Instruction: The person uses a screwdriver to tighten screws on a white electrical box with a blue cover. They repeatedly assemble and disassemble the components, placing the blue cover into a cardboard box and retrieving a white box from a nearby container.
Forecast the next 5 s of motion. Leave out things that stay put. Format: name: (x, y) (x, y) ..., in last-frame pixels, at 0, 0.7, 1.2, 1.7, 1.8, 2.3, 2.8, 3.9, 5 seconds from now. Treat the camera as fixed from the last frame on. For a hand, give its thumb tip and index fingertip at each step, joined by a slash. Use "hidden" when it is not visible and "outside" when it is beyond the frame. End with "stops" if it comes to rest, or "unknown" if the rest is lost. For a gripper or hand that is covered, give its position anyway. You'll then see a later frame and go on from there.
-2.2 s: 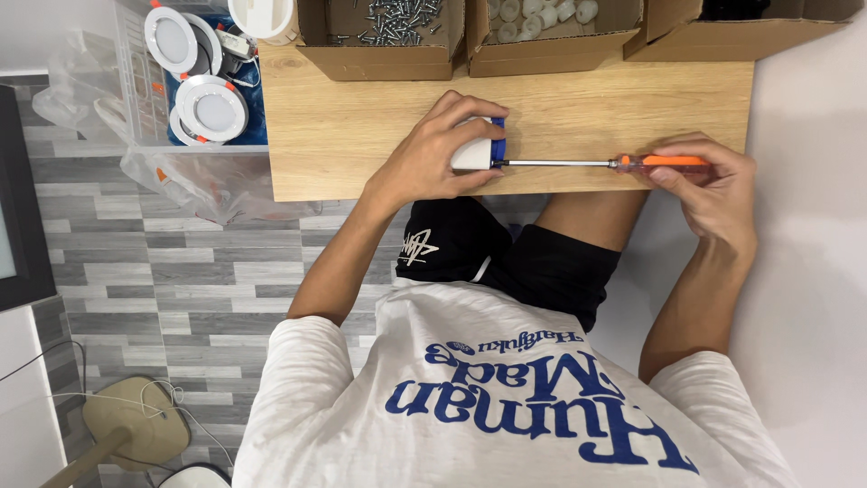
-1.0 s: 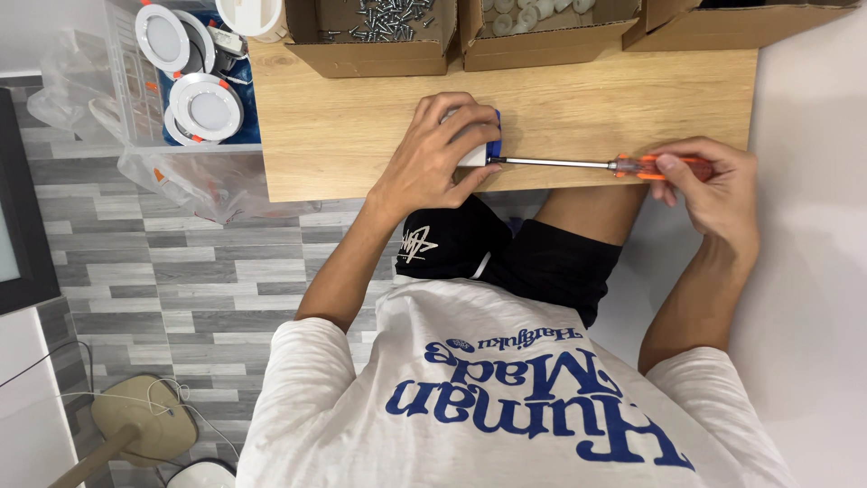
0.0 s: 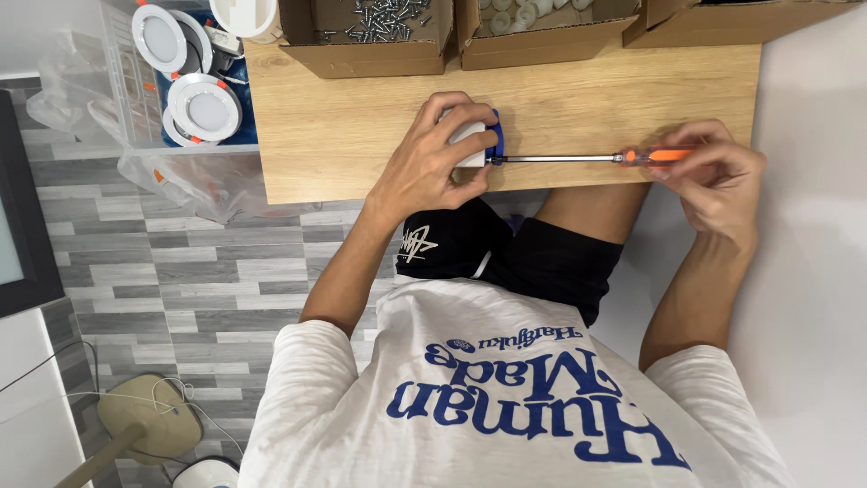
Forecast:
orange-handled screwdriver: (611, 159) (609, 160) (612, 157) (622, 164) (623, 167) (622, 175) (672, 149) (639, 155) (609, 159)
white electrical box housing: (469, 141) (469, 141) (470, 139) (466, 140) (466, 142) (450, 132) (447, 146) (455, 135) (461, 141)
blue cover with black socket insert: (497, 137) (497, 137) (497, 137) (491, 133) (489, 133) (480, 134) (478, 143) (483, 133) (485, 140)
left hand: (488, 165)/(493, 146) (485, 166)/(494, 144) (489, 162)/(491, 147) (489, 161)/(489, 160) (491, 162)/(489, 161) (479, 157)/(479, 164) (418, 29)/(406, 25) (471, 116)/(480, 104) (492, 160)/(490, 135)
right hand: (649, 175)/(671, 168) (659, 164)/(663, 137) (656, 174)/(677, 137) (663, 184)/(690, 185) (666, 187)/(689, 183) (667, 194)/(686, 198) (728, 175)/(756, 182) (739, 156)/(726, 150) (680, 143)/(676, 165)

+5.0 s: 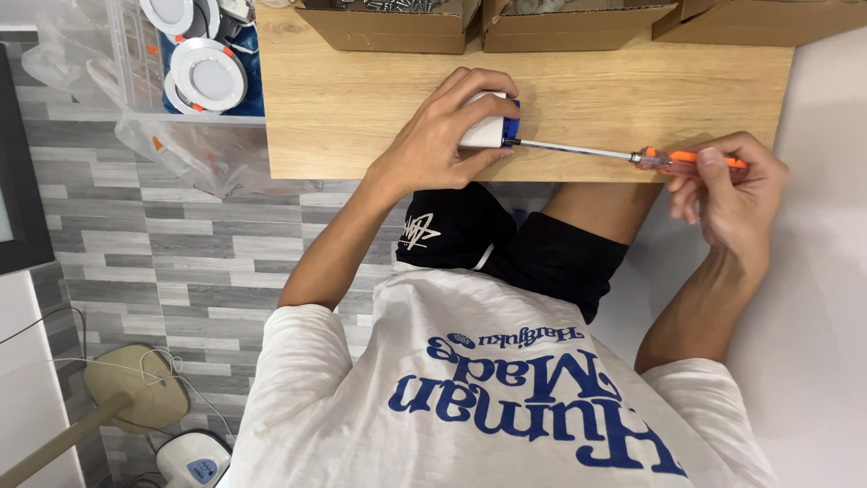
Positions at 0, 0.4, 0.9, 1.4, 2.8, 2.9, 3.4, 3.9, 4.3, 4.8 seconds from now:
right hand: (709, 143)/(700, 167) (678, 171)/(698, 156) (691, 153)/(683, 154) (684, 174)/(689, 140) (673, 172)/(702, 154) (684, 168)/(695, 131) (668, 169)/(691, 161) (684, 160)/(693, 146) (699, 147)/(690, 134) (685, 168)/(708, 138)

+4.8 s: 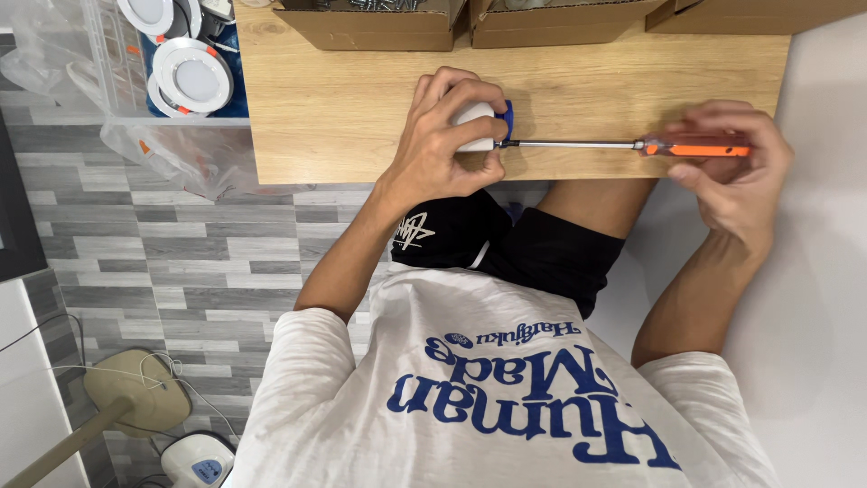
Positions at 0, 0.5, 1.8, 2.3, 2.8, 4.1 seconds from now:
orange-handled screwdriver: (629, 144) (632, 145) (658, 158) (653, 150) (627, 140) (598, 5)
white electrical box housing: (473, 130) (474, 128) (475, 130) (458, 97) (452, 75) (478, 131)
blue cover with black socket insert: (505, 123) (506, 121) (503, 119) (497, 112) (483, 76) (507, 126)
small metal screw: hidden hidden (478, 136) (493, 123) (507, 112) hidden
left hand: (492, 150)/(502, 137) (492, 147)/(502, 137) (499, 129)/(493, 128) (499, 129)/(500, 120) (488, 105)/(480, 107) (510, 140)/(504, 101)
right hand: (679, 163)/(702, 132) (677, 164)/(708, 155) (697, 181)/(730, 201) (688, 179)/(719, 190) (664, 163)/(686, 175) (685, 29)/(716, 22)

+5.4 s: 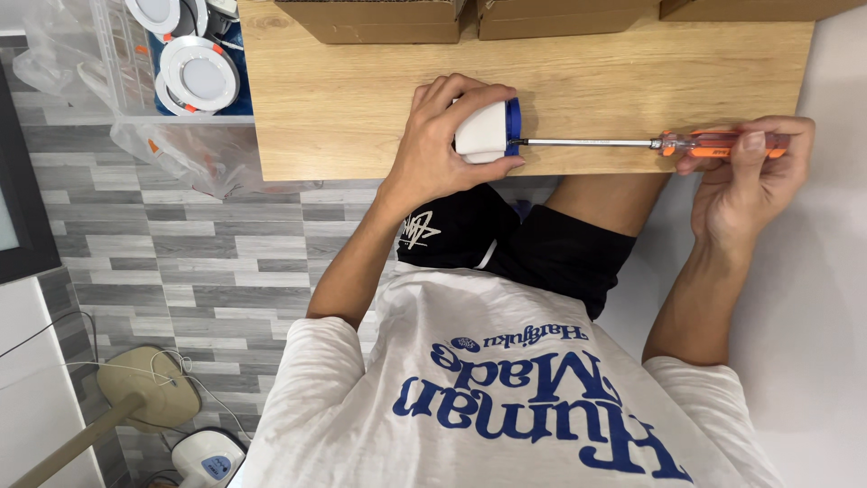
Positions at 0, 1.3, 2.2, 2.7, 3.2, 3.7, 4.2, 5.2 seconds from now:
orange-handled screwdriver: (653, 142) (637, 153) stops
right hand: (757, 130)/(749, 133) (700, 160)/(718, 147) (687, 156)/(710, 150) (696, 139)/(693, 132) (698, 148)/(700, 122) (681, 161)/(714, 136) (696, 150)/(719, 129) (680, 174)/(703, 131)

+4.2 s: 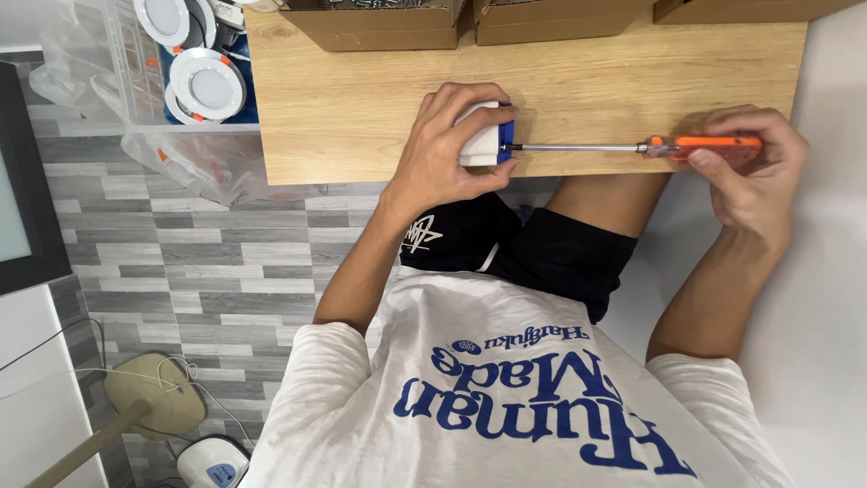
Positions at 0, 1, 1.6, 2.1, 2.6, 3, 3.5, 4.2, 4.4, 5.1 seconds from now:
orange-handled screwdriver: (637, 148) (634, 150) (645, 152) (666, 110) (627, 85) (613, 78) stops
white electrical box housing: (478, 138) (480, 139) (480, 144) (479, 146) (479, 146) (487, 141) (463, 122) (400, 94) stops
blue cover with black socket insert: (507, 134) (507, 136) (507, 139) (512, 145) (512, 145) (511, 142) (510, 121) (544, 122) (543, 125) (556, 124)
left hand: (514, 157)/(514, 115) (514, 157)/(514, 115) (524, 162)/(514, 113) (436, 41)/(455, 48) (487, 48)/(476, 44) (503, 121)/(505, 88) (472, 100)/(474, 80) (554, 177)/(550, 106) (558, 167)/(553, 105) (554, 150)/(537, 141)
right hand: (692, 151)/(714, 130) (676, 175)/(698, 132) (694, 181)/(721, 180) (708, 149)/(741, 148) (674, 109)/(674, 110) (552, 166)/(568, 111) (492, 165)/(509, 90) (517, 153)/(541, 79) (521, 160)/(541, 80) (520, 160)/(546, 87)

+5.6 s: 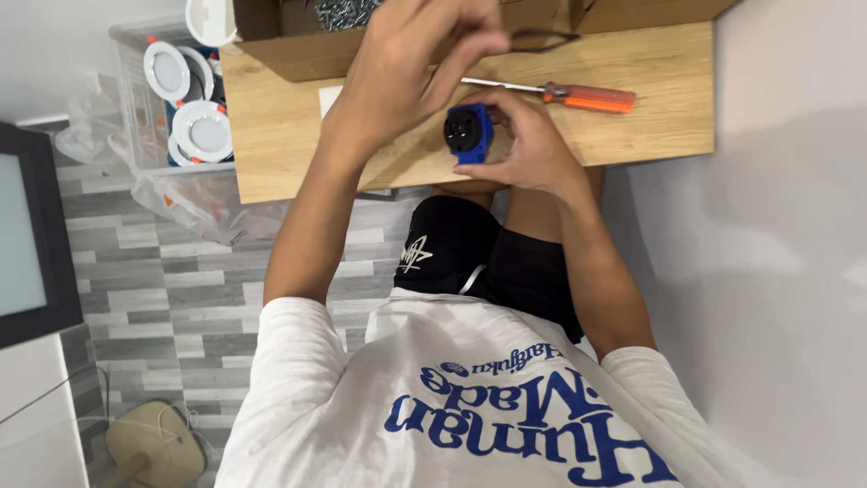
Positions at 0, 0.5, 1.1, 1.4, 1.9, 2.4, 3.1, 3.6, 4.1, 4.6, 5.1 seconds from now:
orange-handled screwdriver: (536, 89) (536, 89) (536, 89) (536, 89) (534, 121) (501, 191) (484, 199) (488, 223) (476, 219) (479, 204) (478, 226)
blue cover with black socket insert: (467, 133) (473, 133) (458, 141) (440, 136) (402, 110) (406, 111) (410, 119) (405, 130) (400, 130) (407, 131) (409, 137)
right hand: (456, 170)/(464, 107) (458, 170)/(470, 109) (438, 192)/(455, 105) (507, 117)/(540, 69) (541, 130)/(540, 120) (503, 227)/(504, 190) (493, 239)/(490, 197) (505, 258)/(491, 215) (485, 255)/(478, 214) (489, 245)/(485, 212) (486, 257)/(481, 215)

